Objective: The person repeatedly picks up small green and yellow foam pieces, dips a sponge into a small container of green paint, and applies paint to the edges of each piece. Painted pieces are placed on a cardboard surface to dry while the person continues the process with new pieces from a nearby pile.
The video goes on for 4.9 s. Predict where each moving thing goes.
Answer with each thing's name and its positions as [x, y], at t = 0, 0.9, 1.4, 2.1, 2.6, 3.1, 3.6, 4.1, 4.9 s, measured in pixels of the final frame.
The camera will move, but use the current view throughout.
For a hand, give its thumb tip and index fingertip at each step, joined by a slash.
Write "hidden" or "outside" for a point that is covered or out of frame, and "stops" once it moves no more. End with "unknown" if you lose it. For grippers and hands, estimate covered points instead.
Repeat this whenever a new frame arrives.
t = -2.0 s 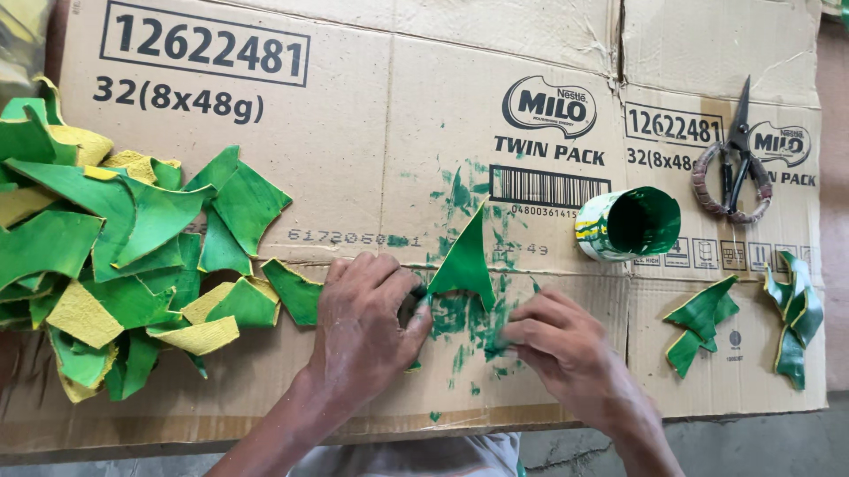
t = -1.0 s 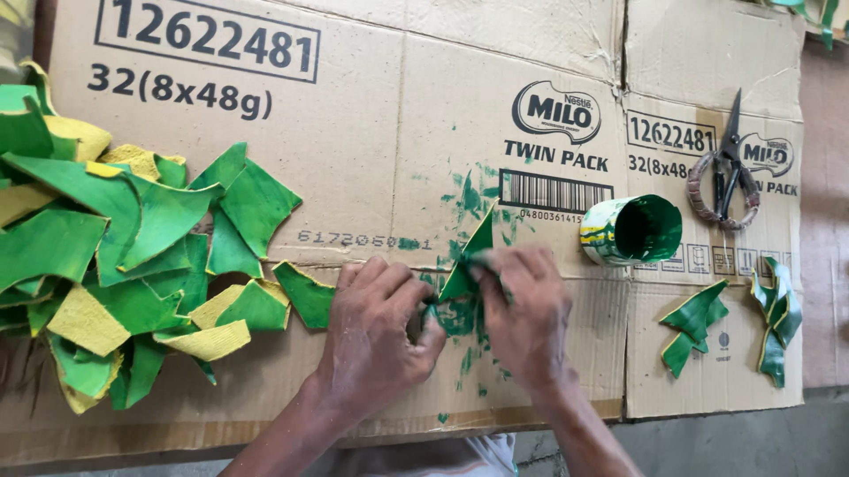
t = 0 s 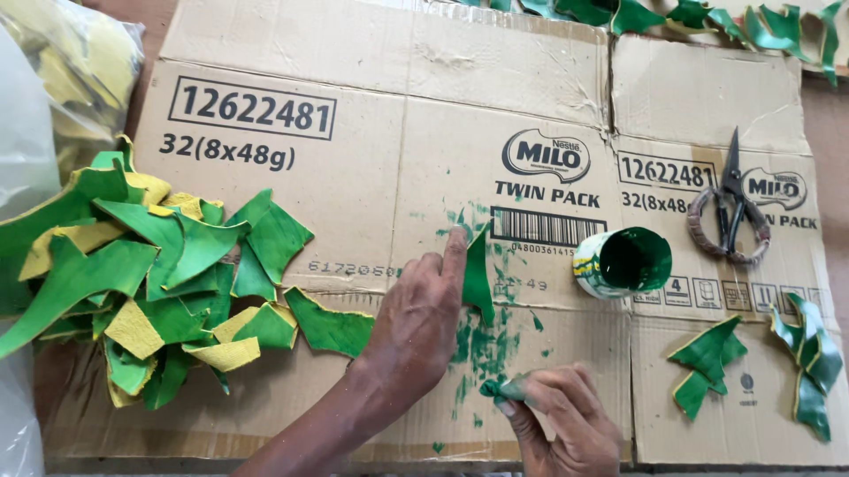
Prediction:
small paint-soaked green sponge: [495, 390] [495, 71] [474, 61] [474, 134] [477, 261] [627, 300] hidden hidden [628, 229]
triangular green foam piece: [476, 278] outside outside hidden hidden hidden hidden hidden hidden
long curved green foam piece: [329, 326] [329, 326] [329, 326] [329, 326] [393, 373] [505, 306] [436, 250] [473, 281] [469, 282]
left hand: [436, 308]/[449, 228] [394, 28]/outside outside [401, 111]/[413, 84] [346, 334]/[358, 305] [469, 282]/[513, 231] [504, 326]/[504, 304] [466, 260]/[472, 229] [465, 237]/[464, 220]
right hand: [497, 397]/[511, 379] [506, 78]/[511, 57] [480, 66]/[489, 50] [478, 134]/[487, 118] [483, 270]/[490, 243] [636, 307]/[657, 283] [629, 252]/[625, 243] [638, 242]/[636, 235] [632, 232]/[631, 223]

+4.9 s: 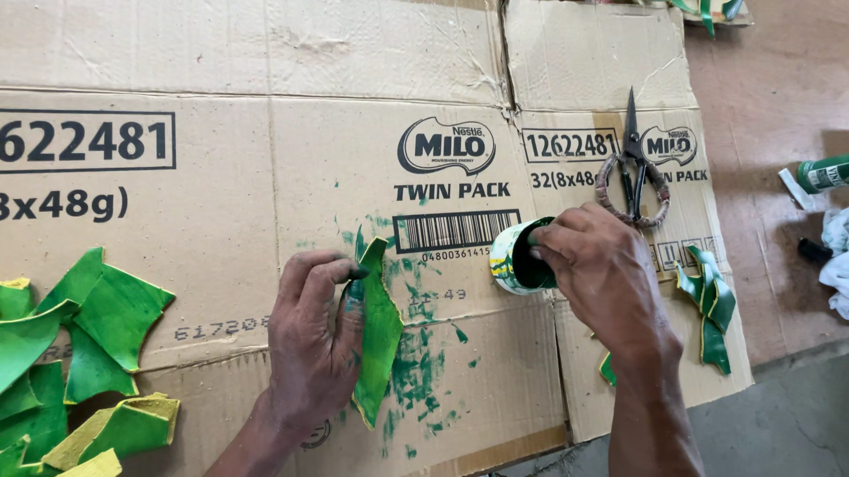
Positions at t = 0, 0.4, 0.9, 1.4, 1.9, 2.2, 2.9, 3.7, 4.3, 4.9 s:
small paint-soaked green sponge: [533, 246] [544, 255] [492, 322] [370, 323] [355, 238] [347, 302] [372, 405] [328, 248] [398, 352] [377, 291]
long curved green foam piece: [377, 331] [367, 346] [338, 378] [318, 356] [312, 366] [305, 382] [318, 404] [282, 374] [270, 343] [300, 334]
left hand: [358, 293]/[355, 273] [359, 301]/[357, 266] [357, 427]/[359, 388] [355, 448]/[363, 419] [345, 443]/[359, 414] [342, 449]/[356, 417] [303, 358]/[304, 300] [297, 327]/[275, 277] [363, 421]/[375, 382] [350, 427]/[356, 387]
right hand: [537, 249]/[536, 239] [554, 268]/[551, 254] [501, 327]/[504, 312] [378, 328]/[375, 317] [366, 239]/[370, 227] [351, 303]/[347, 296] [390, 410]/[380, 398] [341, 252]/[337, 238] [413, 358]/[409, 339] [380, 297]/[379, 285]

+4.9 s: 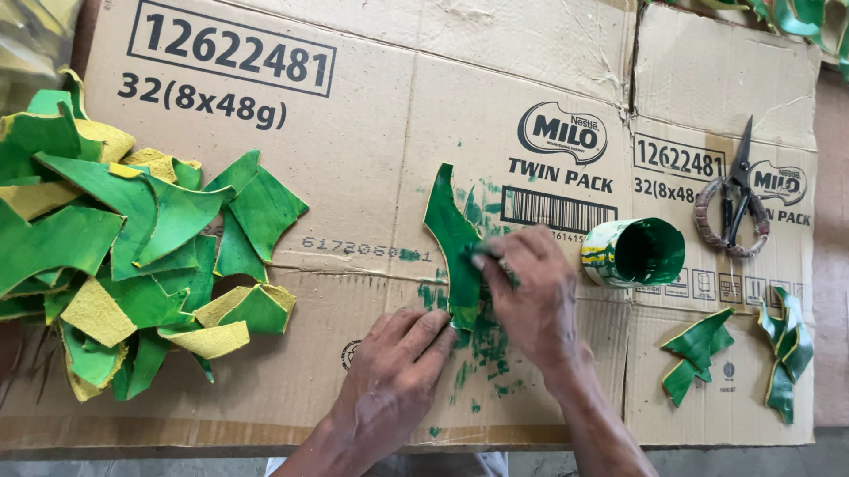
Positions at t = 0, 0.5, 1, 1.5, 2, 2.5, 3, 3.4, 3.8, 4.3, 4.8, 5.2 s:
small paint-soaked green sponge: [478, 250] [460, 348] [523, 322] [541, 299] [500, 312] [459, 265] [406, 178] [409, 292] [414, 179] [415, 280] [422, 338] [417, 349]
long curved green foam piece: [455, 245] [440, 281] [423, 264] [423, 264] [417, 264] [403, 267] [398, 253] [396, 244] [401, 257] [398, 250] [392, 243] [411, 315]
left hand: [435, 362]/[448, 327] [428, 357]/[436, 326] [494, 329]/[445, 278] [513, 324]/[495, 266] [422, 341]/[382, 284] [420, 376]/[397, 323] [414, 372]/[395, 320] [416, 366]/[394, 321] [414, 370]/[394, 324] [410, 370]/[393, 326] [388, 310]/[452, 251] [384, 282]/[411, 261]
right hand: [478, 257]/[482, 245] [470, 362]/[471, 349] [535, 333]/[545, 320] [549, 307]/[559, 295] [508, 322]/[514, 309] [467, 273]/[466, 260] [417, 184]/[414, 172] [423, 292]/[411, 285] [426, 186]/[417, 172] [428, 285]/[420, 273] [438, 344]/[426, 322] [443, 373]/[426, 341]

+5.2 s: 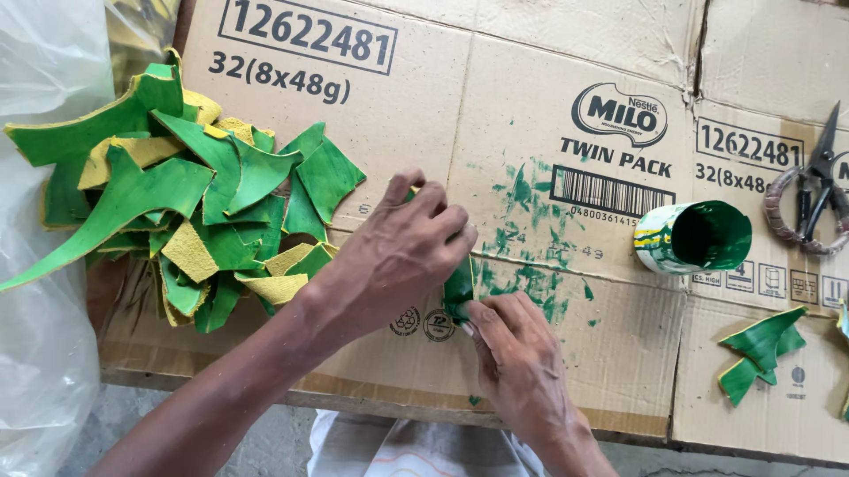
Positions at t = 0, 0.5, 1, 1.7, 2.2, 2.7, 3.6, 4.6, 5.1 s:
small paint-soaked green sponge: [460, 313] [470, 419] [468, 287] [537, 249] [561, 23] outside [535, 62] [528, 207] [556, 195]
long curved green foam piece: [456, 276] [461, 280] [455, 270] [514, 197] outside outside outside outside hidden
left hand: [433, 248]/[459, 229] [430, 261]/[464, 221] [428, 261]/[454, 223] [461, 238]/[482, 161] [507, 40]/outside outside [527, 72]/[504, 28] [492, 144]/[489, 97] [361, 116]/[362, 25]
right hand: [485, 339]/[469, 305] [484, 422]/[481, 402] [482, 297]/[471, 279] [556, 257]/[569, 236] [578, 40]/[588, 10] outside [551, 70]/[554, 50] [537, 215]/[551, 200] [558, 199]/[582, 190]

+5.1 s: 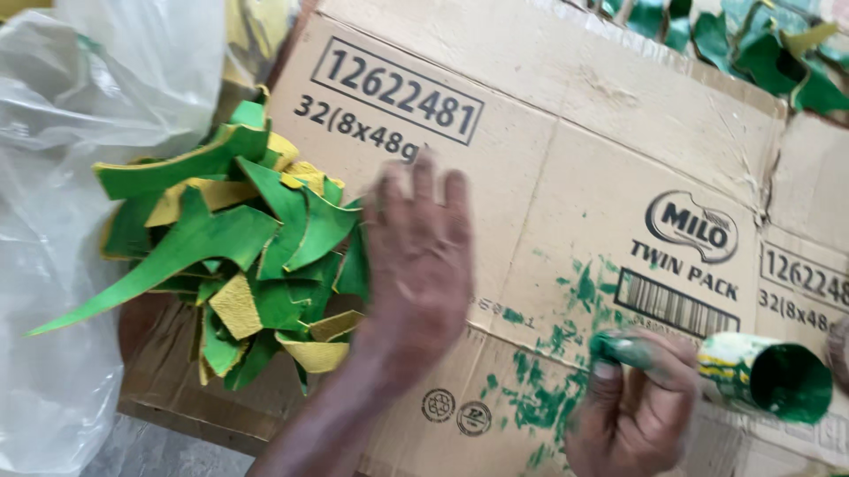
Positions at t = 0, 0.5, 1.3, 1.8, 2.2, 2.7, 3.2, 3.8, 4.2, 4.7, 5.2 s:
small paint-soaked green sponge: [605, 348] [615, 325] [583, 379] [561, 318] [540, 352] [541, 385] [545, 371] [614, 375] [564, 384] [539, 341] [566, 360]
small four-sided green foam piece: hidden hidden [563, 358] [549, 355] [557, 340] [557, 350] [551, 352] [557, 366] [554, 367] [552, 371] [554, 374]
left hand: [428, 237]/[449, 167] [528, 305]/[529, 247] [524, 337]/[543, 312] [515, 347]/[523, 328] [508, 345]/[522, 322] [503, 341]/[523, 320] [525, 429]/[541, 405] [503, 349]/[527, 327] [521, 336]/[544, 302] [520, 336]/[554, 282] [528, 330]/[547, 283]
right hand: [608, 356]/[631, 349] [615, 336]/[632, 319] [590, 394]/[600, 373] [568, 327]/[572, 317] [550, 358]/[550, 343] [545, 396]/[549, 382] [553, 382]/[562, 370] [617, 380]/[624, 371] [583, 393]/[574, 379] [558, 348]/[551, 336] [585, 371]/[579, 361]

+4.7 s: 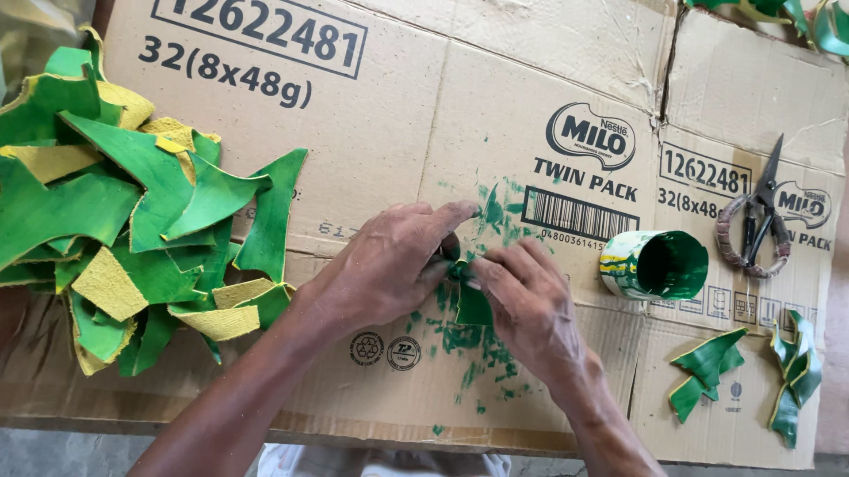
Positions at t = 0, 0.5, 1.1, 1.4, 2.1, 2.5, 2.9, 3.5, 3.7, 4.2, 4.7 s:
small paint-soaked green sponge: [462, 272] [488, 285] [490, 285] [476, 321] [510, 368] [501, 307] [528, 64] outside outside outside [505, 29]
small four-sided green foam piece: [476, 299] [478, 301] [479, 302] [471, 295] [472, 288] [473, 265] [461, 69] outside outside outside hidden
left hand: [441, 268]/[470, 205] [448, 261]/[461, 206] [447, 258]/[454, 204] [445, 260]/[452, 205] [459, 324]/[491, 229] [448, 308]/[480, 210] [470, 112]/[417, 9] outside outside outside [299, 89]/[298, 61]
right hand: [482, 275]/[473, 264] [508, 294]/[500, 284] [509, 289]/[500, 283] [500, 325]/[483, 318] [525, 374]/[525, 358] [510, 304]/[521, 284] [533, 77]/[540, 44] outside outside outside [515, 32]/[517, 13]

